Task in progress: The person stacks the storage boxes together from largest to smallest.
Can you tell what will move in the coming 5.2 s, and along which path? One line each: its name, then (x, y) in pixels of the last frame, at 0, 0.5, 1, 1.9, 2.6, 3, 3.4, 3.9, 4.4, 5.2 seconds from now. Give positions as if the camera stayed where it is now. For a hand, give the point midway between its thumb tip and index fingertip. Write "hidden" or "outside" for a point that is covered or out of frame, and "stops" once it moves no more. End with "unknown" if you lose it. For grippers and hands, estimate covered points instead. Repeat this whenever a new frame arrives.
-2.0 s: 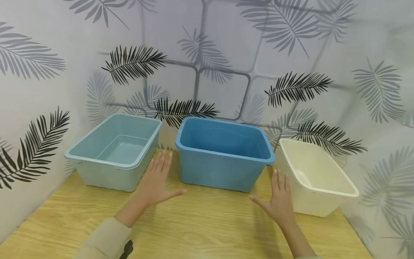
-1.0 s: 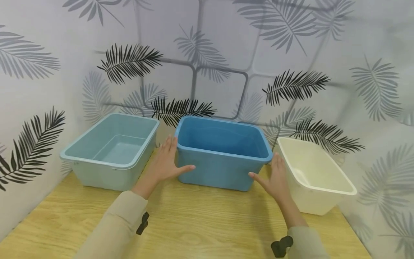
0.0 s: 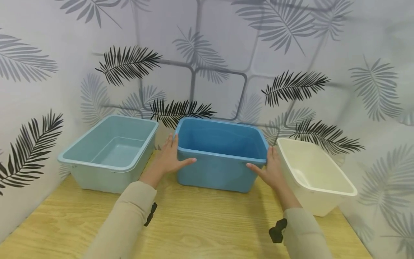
blue storage box: (220, 154) (220, 154) (220, 155) (219, 158) (218, 159) (218, 158) (218, 158) (218, 159) (218, 162) (217, 165)

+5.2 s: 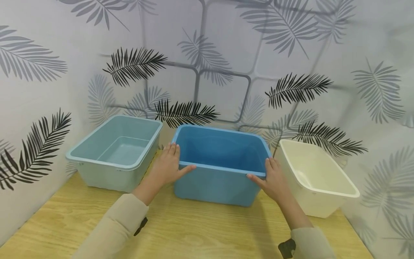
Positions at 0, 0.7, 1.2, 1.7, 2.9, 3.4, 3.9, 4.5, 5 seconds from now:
blue storage box: (221, 165) (220, 167) (220, 169) (220, 171) (219, 174) (218, 175) (218, 178) (218, 181) (217, 182)
left hand: (189, 154) (188, 157) (188, 159) (188, 160) (185, 165) (185, 167) (183, 169) (182, 173) (181, 175)

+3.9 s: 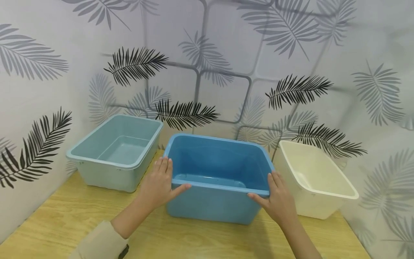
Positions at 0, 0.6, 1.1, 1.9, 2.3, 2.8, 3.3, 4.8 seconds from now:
blue storage box: (218, 178) (218, 181) (217, 182) (217, 186) stops
left hand: (184, 169) (182, 172) (181, 174) (179, 179) (178, 180) (180, 180) (175, 180) (137, 173)
right hand: (255, 179) (256, 183) (256, 185) (257, 189) (257, 191) (257, 190) (251, 187) (150, 178)

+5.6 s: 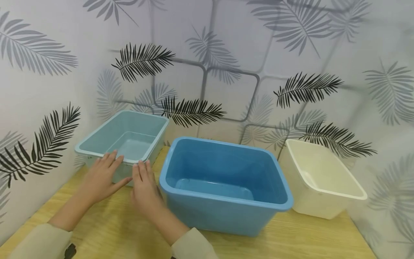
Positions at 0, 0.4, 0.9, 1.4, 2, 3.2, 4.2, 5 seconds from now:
pale teal storage box: (124, 147) (124, 148) (124, 150) (123, 153) (119, 158) (115, 160) stops
left hand: (134, 165) (135, 165) (135, 168) (132, 172) (123, 177) (122, 187) (124, 186) (109, 183)
right hand: (142, 172) (148, 169) (147, 170) (144, 175) (136, 182) (136, 178) (141, 171) (133, 177)

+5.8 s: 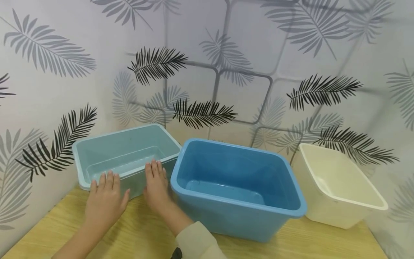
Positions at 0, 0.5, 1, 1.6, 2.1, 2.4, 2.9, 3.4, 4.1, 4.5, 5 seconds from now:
pale teal storage box: (125, 162) (124, 163) (123, 165) (121, 167) (120, 172) (118, 174) (111, 180) (100, 166) (107, 135) (125, 125) (164, 129)
left hand: (130, 179) (121, 179) (115, 177) (113, 179) (100, 186) (96, 189) (83, 190) (69, 176) (70, 136) (94, 129) (132, 135)
right hand: (154, 171) (150, 175) (148, 176) (157, 174) (153, 183) (158, 186) (155, 188) (151, 180) (158, 149) (175, 138) (205, 142)

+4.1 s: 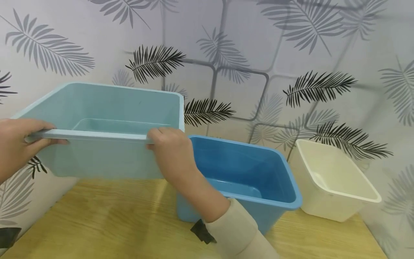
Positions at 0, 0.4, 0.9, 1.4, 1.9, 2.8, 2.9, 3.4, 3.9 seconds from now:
pale teal storage box: (107, 132) (124, 122) (161, 126) (184, 130) (206, 133) (232, 140) (234, 141) (241, 148) (241, 155)
left hand: (71, 133) (94, 126) (131, 131) (156, 134) (177, 135) (209, 142) (211, 143) (215, 151) (216, 158)
right hand: (157, 146) (172, 135) (202, 138) (223, 141) (243, 144) (272, 152) (274, 153) (279, 160) (278, 169)

